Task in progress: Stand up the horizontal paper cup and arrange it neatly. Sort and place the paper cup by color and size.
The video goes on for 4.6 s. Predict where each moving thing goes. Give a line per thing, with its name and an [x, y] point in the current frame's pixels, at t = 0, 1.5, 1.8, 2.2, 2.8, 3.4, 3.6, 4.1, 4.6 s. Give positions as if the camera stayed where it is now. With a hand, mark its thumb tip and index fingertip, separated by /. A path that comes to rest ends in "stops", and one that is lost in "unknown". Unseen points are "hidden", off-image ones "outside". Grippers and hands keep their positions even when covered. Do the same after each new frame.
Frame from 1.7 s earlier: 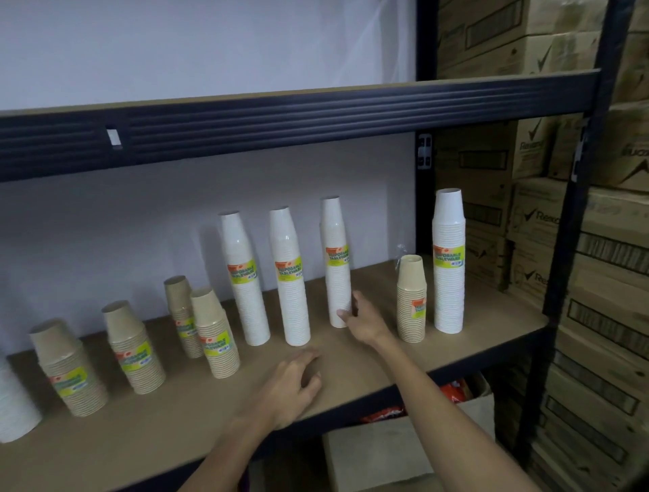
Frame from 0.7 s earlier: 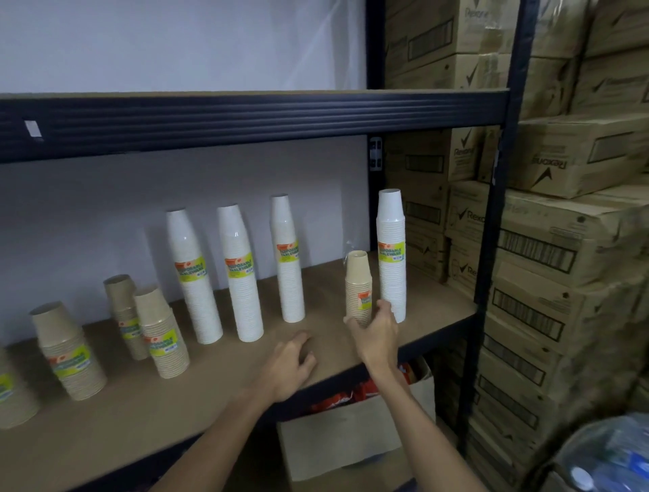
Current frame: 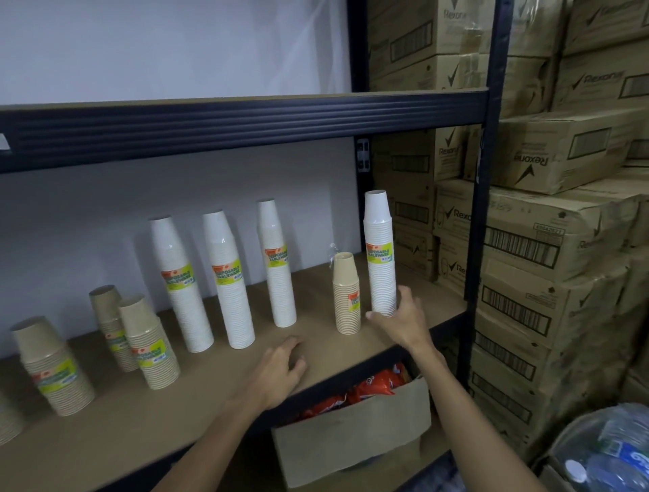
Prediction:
tall white paper cup stack: [380, 254] [337, 288] [337, 288] hidden hidden hidden hidden hidden hidden
short brown paper cup stack: [54, 367] [54, 367] [54, 367] [43, 370] outside outside stops
left hand: [302, 355]/[302, 335] [180, 426]/[195, 411] outside outside outside outside stops
right hand: [368, 316]/[394, 289] [197, 399]/[199, 387] [84, 450]/[92, 428] [59, 415]/[94, 375] outside/[52, 384] outside/[14, 322] outside outside outside

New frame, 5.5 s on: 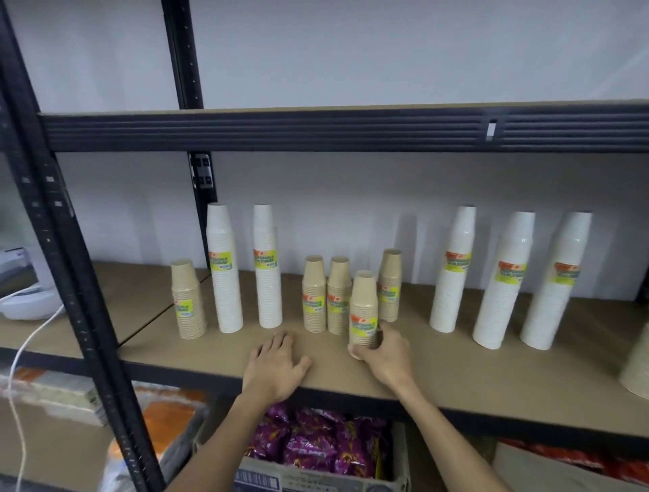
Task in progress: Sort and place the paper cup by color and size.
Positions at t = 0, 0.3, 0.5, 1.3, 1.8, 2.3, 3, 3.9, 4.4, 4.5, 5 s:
short brown paper cup stack: [363, 314] [311, 311] [312, 312] [309, 308] [309, 301] stops
short brown paper cup stack: [389, 285] [389, 285] [389, 285] [389, 285] [389, 283] [343, 312] [338, 308] stops
short brown paper cup stack: [188, 299] [188, 299] [188, 299] [188, 299] [188, 299] [188, 299] [188, 299] [191, 300] [191, 308] [212, 310] [300, 330]
left hand: [306, 352]/[292, 330] [290, 341]/[281, 329] [280, 341]/[280, 332] [285, 347]/[279, 331] [286, 347]/[283, 333] [287, 348]/[282, 334] [265, 358]/[269, 352] [181, 350]/[167, 335] [180, 351]/[169, 338] [179, 355]/[182, 347] [254, 345]/[263, 329]
right hand: [347, 348]/[363, 333] [292, 346]/[313, 325] [301, 349]/[322, 324] [300, 345]/[318, 328] [375, 310]/[397, 298] [326, 345]/[349, 326] [324, 350]/[345, 347] [167, 305]/[174, 260] [176, 298]/[173, 279] [197, 296]/[194, 276] [293, 312]/[288, 286]

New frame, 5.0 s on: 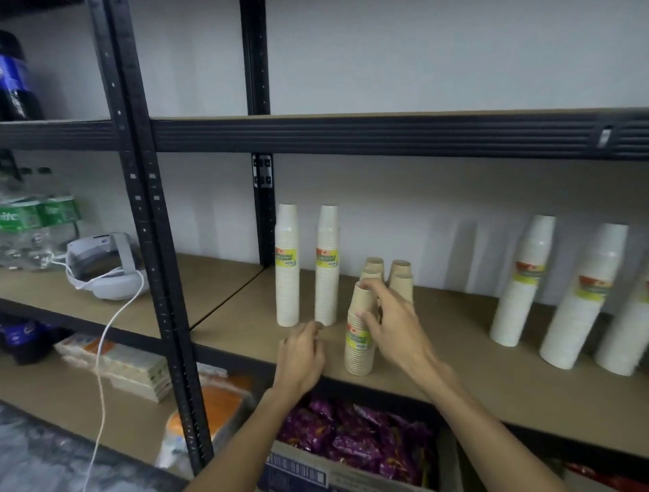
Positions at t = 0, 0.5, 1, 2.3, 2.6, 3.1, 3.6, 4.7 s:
short brown paper cup stack: outside outside outside outside outside outside [496, 347] [395, 330]
left hand: [315, 340]/[323, 326] [321, 348]/[325, 337] [321, 350]/[325, 342] [630, 406]/[619, 408] outside/[632, 405] [578, 407]/[572, 391] [437, 387]/[433, 391] [329, 355]/[325, 339]
right hand: [361, 311]/[357, 286] [351, 358]/[382, 315] [352, 358]/[370, 337] outside outside outside [480, 378]/[507, 365] [381, 364]/[403, 349]

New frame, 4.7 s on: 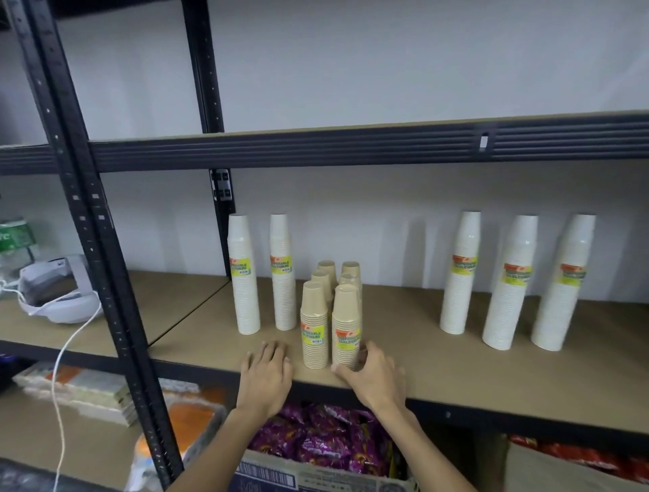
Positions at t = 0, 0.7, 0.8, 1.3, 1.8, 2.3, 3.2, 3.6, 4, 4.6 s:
tall white paper cup stack: [461, 273] [461, 273] [461, 273] [466, 270] [450, 270] [454, 268] [485, 253] stops
tall white paper cup stack: [511, 282] [511, 282] [511, 282] [511, 282] [511, 282] [511, 282] [486, 278] [466, 278] stops
left hand: [284, 357]/[284, 343] [392, 386]/[394, 369] [426, 368]/[425, 348] [422, 352]/[410, 333] [420, 348]/[404, 325] stops
right hand: [331, 360]/[355, 345] [424, 358]/[437, 343] [447, 359]/[457, 340] [441, 333]/[480, 316] [425, 325]/[444, 317] [417, 327]/[437, 325] [470, 338]/[485, 321] [451, 338]/[465, 320] [455, 339]/[474, 322] [535, 341]/[556, 327]

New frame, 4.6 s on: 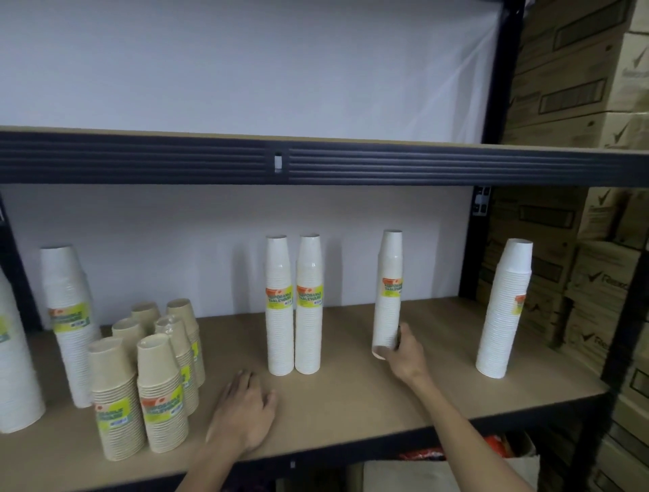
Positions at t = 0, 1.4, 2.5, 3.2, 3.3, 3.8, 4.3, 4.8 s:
tall white paper cup stack: [388, 294] [282, 322] stops
tall white paper cup stack: [505, 308] [505, 308] [500, 303] [355, 320] [338, 320] [319, 320] stops
left hand: [271, 385]/[254, 366] [253, 399]/[251, 373] [260, 387]/[255, 367] [260, 388]/[255, 370] [261, 389]/[255, 371] [261, 390]/[254, 370] [260, 391]/[257, 378] [213, 473]/[221, 460]
right hand: [376, 352]/[391, 334] [273, 399]/[290, 366] [476, 359]/[503, 348] [337, 387]/[354, 365] [320, 388]/[338, 367] [296, 391]/[319, 374] [294, 393]/[322, 377] [243, 444]/[245, 437]

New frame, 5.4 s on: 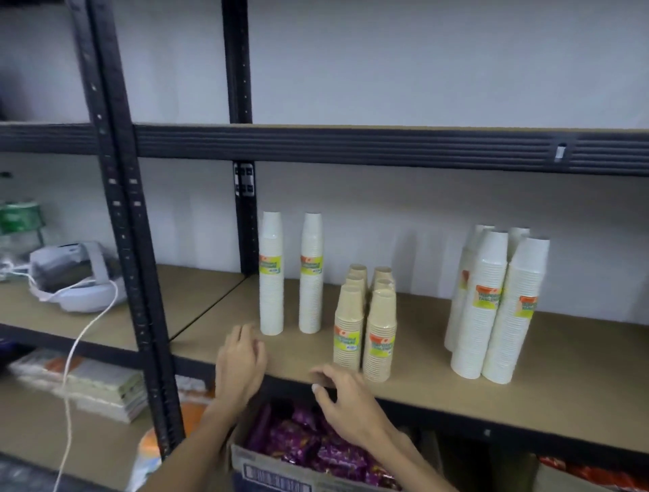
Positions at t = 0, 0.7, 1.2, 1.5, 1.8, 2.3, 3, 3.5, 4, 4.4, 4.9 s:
tall white paper cup stack: [271, 274] [272, 269] [323, 312] [426, 329] [494, 325] [497, 321] stops
tall white paper cup stack: [311, 273] [311, 273] [311, 273] [311, 273] [311, 273] [311, 273] [311, 273] [311, 273] [314, 272] [305, 272] [322, 315]
left hand: [256, 342]/[255, 334] [240, 343]/[239, 331] [282, 383]/[286, 376] [375, 426]/[378, 404] [456, 408]/[449, 380] [458, 398]/[436, 363] [414, 403]/[413, 403] [280, 340]/[273, 339] [269, 345]/[260, 328] [269, 347]/[258, 325] [284, 387]/[285, 363]
right hand: [314, 382]/[309, 367] [258, 320]/[275, 313] [305, 383]/[324, 353] [405, 403]/[422, 373] [474, 395]/[488, 370] [472, 384]/[497, 361] [447, 407]/[461, 411] [297, 358]/[297, 353] [285, 322]/[322, 309] [286, 312]/[302, 308] [304, 381]/[320, 355]

